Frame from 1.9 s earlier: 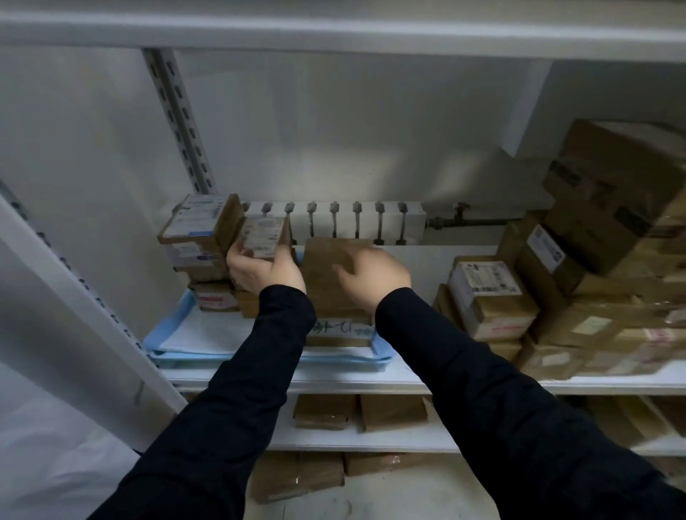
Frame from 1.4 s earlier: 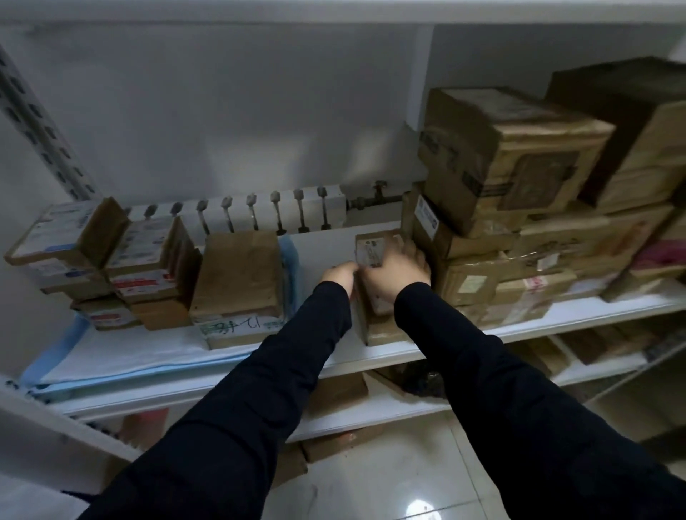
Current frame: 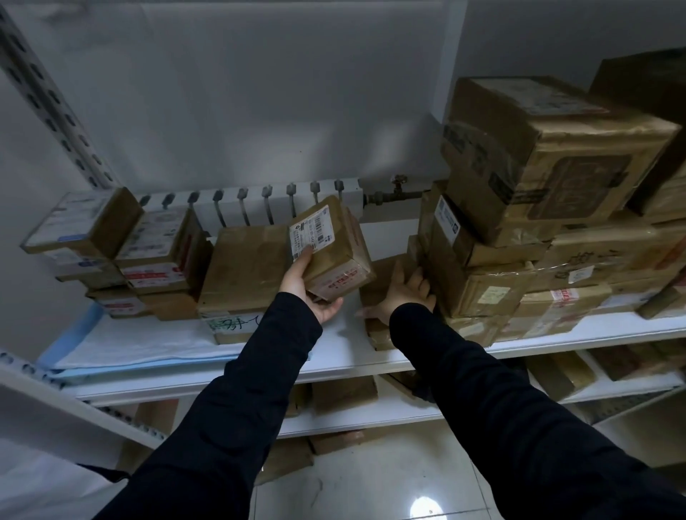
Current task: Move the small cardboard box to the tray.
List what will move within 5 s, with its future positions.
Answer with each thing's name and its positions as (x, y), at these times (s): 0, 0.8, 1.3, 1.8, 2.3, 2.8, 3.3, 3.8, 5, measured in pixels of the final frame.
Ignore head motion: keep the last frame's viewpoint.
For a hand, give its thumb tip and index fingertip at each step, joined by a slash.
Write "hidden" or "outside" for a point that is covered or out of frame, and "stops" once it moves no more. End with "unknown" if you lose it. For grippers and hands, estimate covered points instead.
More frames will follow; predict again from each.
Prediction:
small box with white label and red-printed tape: (330, 249) (259, 218) (144, 198) (145, 213) (140, 203) (139, 211) stops
plain brown taped box: (386, 295) (362, 228) (307, 221) (278, 216) (264, 216) (253, 186) (131, 126) (44, 181) (85, 192)
left hand: (317, 245)/(328, 264) (215, 235)/(267, 235) (124, 193)/(131, 209) (90, 199)/(101, 226) (161, 220)/(98, 189) (132, 183)/(103, 174) (86, 150)/(41, 151) outside outside
right hand: (357, 314)/(403, 261) (385, 214)/(367, 223) (339, 207)/(311, 212) (303, 200)/(277, 206) (282, 199)/(257, 206) (259, 177)/(247, 181) (78, 156)/(115, 104) (129, 220)/(129, 185) (135, 229)/(137, 177)

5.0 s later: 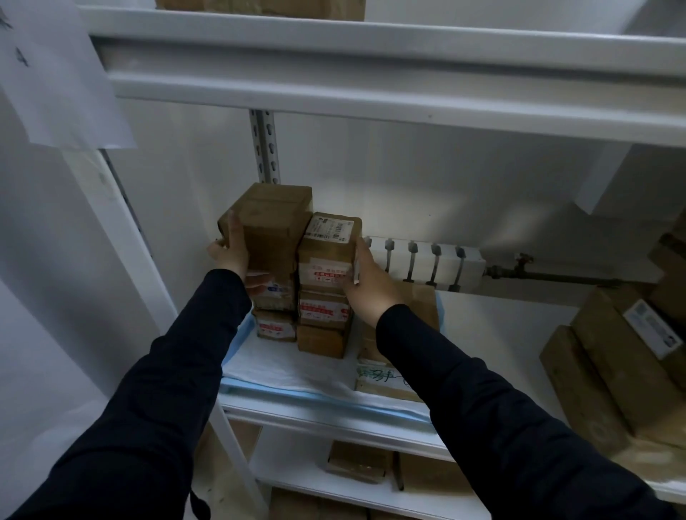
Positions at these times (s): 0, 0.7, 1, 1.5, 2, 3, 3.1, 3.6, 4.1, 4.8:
box with shipping label and dark patch: (673, 252) (673, 252) (673, 252) (673, 252) outside (610, 235) (579, 237) (510, 270) (422, 297) (404, 294)
small slim taped box: hidden hidden hidden outside outside outside outside outside (536, 284) (475, 250)
left hand: (231, 212)/(229, 239) (342, 276)/(292, 259) (452, 278)/(393, 256) (641, 290)/(678, 303) outside outside outside (583, 280)/(578, 278) (452, 290)/(454, 302) (405, 271)/(400, 285)
right hand: (342, 271)/(352, 228) (390, 297)/(382, 289) (496, 289)/(481, 281) outside/(681, 280) outside outside outside outside (551, 298)/(553, 281) (500, 237)/(476, 246)

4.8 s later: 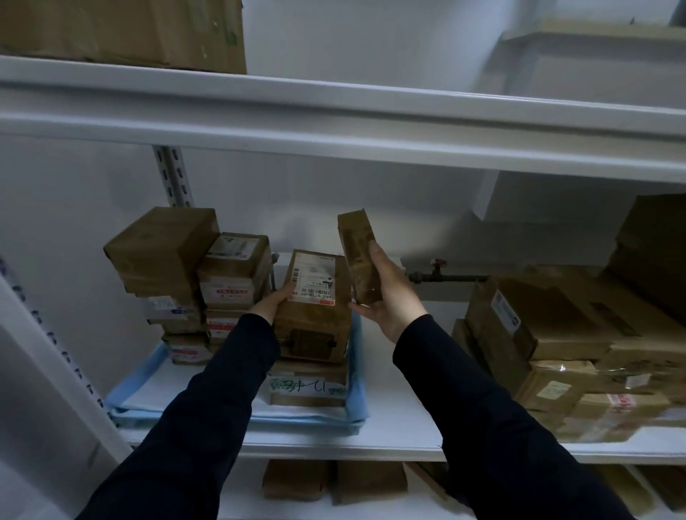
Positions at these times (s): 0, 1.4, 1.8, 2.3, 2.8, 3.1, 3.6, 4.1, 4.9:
small slim taped box: (360, 257) (231, 240) stops
flat brown box with side label: (541, 316) (541, 316) (541, 316) (541, 316) (510, 311) (522, 311) (452, 302) (444, 300) (306, 222)
long box with pale yellow sticker: (531, 370) (531, 370) (531, 370) (531, 370) (531, 370) (531, 370) (517, 334) (506, 323) (368, 268)
left hand: (298, 281)/(301, 295) (214, 244)/(197, 246) (229, 245)/(189, 238) (375, 277)/(382, 278) (501, 329)/(505, 332) (538, 313)/(507, 328) (453, 316)/(449, 316) (437, 309)/(446, 319) (278, 250)/(298, 252)
right hand: (367, 244)/(357, 253) (230, 282)/(240, 245) (251, 281)/(251, 256) (388, 278)/(381, 268) (534, 319)/(557, 292) (551, 323)/(574, 295) (520, 352)/(533, 345) (506, 336)/(533, 315) (398, 271)/(388, 272)

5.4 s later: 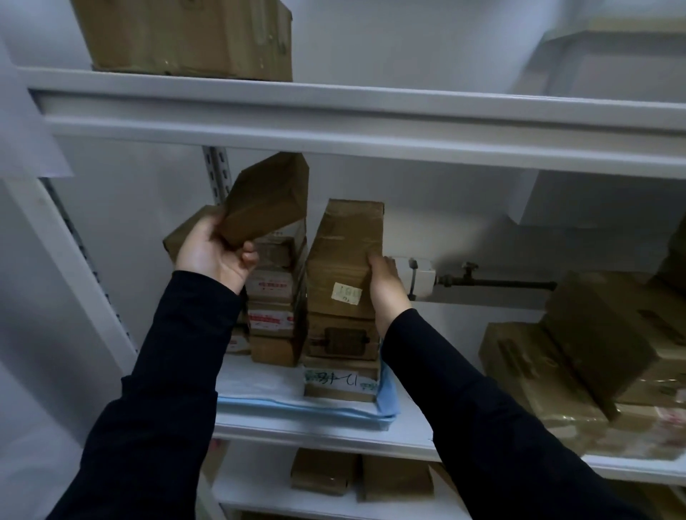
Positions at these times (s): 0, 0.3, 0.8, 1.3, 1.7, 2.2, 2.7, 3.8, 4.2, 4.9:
flat brown box with side label: (265, 198) (262, 198) (214, 195) (218, 211) (222, 214) (232, 215) (229, 214) (207, 212) stops
long box with pale yellow sticker: (346, 258) (348, 269) (346, 267) (345, 267) (336, 264) (353, 265) (356, 280) stops
long taped box with label and white sticker: (541, 384) (541, 384) (541, 384) (541, 384) (541, 384) (541, 384) (541, 384) (541, 384) (541, 384) (528, 378)
left hand: (226, 211)/(248, 211) (221, 208)/(239, 210) (163, 192)/(178, 205) (160, 210)/(177, 227) (161, 205)/(183, 228) (164, 208)/(182, 229) (173, 212)/(157, 214) (415, 228)/(428, 236) (506, 331)/(513, 332) (528, 383)/(488, 382)
right hand: (373, 255)/(371, 256) (374, 258)/(361, 257) (364, 242)/(379, 228) (370, 226)/(377, 214) (340, 223)/(344, 203) (285, 216)/(295, 198) (258, 216)/(262, 201) (456, 256)/(448, 244) (502, 335)/(513, 323) (544, 355)/(547, 352)

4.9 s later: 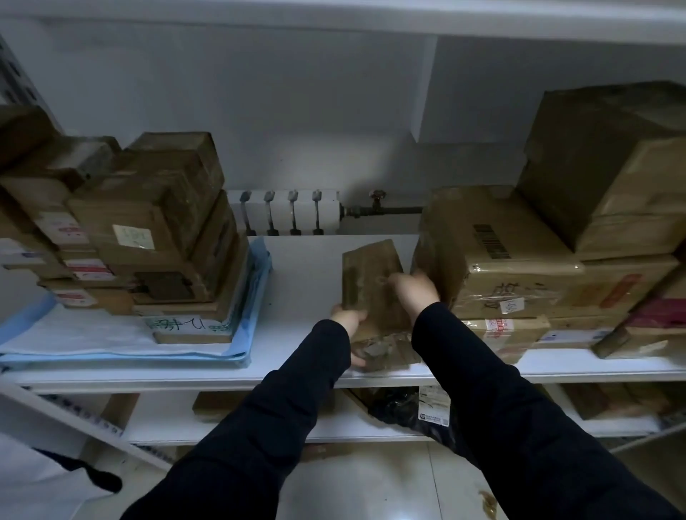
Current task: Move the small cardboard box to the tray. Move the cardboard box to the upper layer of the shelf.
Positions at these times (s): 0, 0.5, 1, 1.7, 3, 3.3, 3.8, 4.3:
long taped box with label and white sticker: (377, 303) (346, 276) (317, 213) (141, 132) (114, 131) (115, 132) (124, 127) (124, 127)
left hand: (373, 309)/(346, 311) (337, 282)/(325, 286) (321, 243)/(278, 207) (87, 122)/(55, 88) (35, 114)/(14, 101) (26, 116)/outside outside (188, 202)/(176, 212)
right hand: (387, 280)/(403, 276) (363, 274)/(385, 261) (320, 223)/(335, 211) (162, 83)/(137, 112) (104, 111)/(112, 135) (89, 113)/(133, 132) (160, 147)/(170, 161) (238, 224)/(233, 213)

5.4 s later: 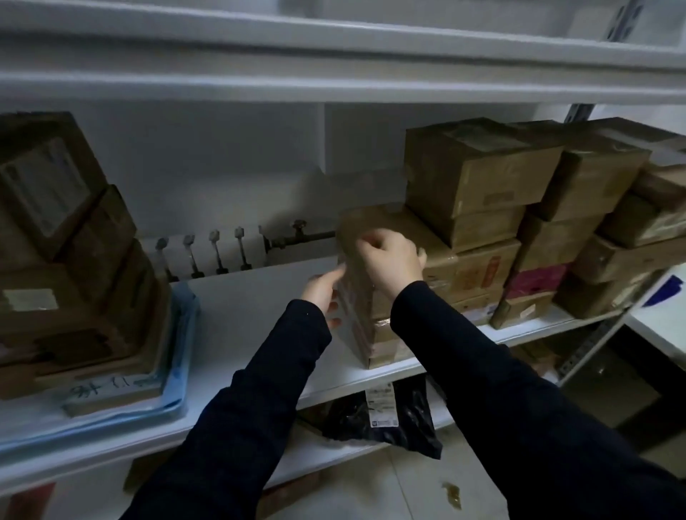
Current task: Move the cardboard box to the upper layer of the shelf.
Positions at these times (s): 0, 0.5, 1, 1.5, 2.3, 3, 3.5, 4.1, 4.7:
cardboard box with large Chinese characters: (386, 252) (391, 260) (360, 267) (287, 283) (59, 10) outside outside outside outside
left hand: (347, 262)/(338, 278) (399, 236)/(373, 275) (337, 277)/(349, 288) (169, 335)/(256, 334) unknown
right hand: (363, 237)/(355, 237) (414, 253)/(419, 231) (414, 229)/(416, 214) (371, 211)/(366, 223) (383, 37)/(357, 26) outside outside outside outside

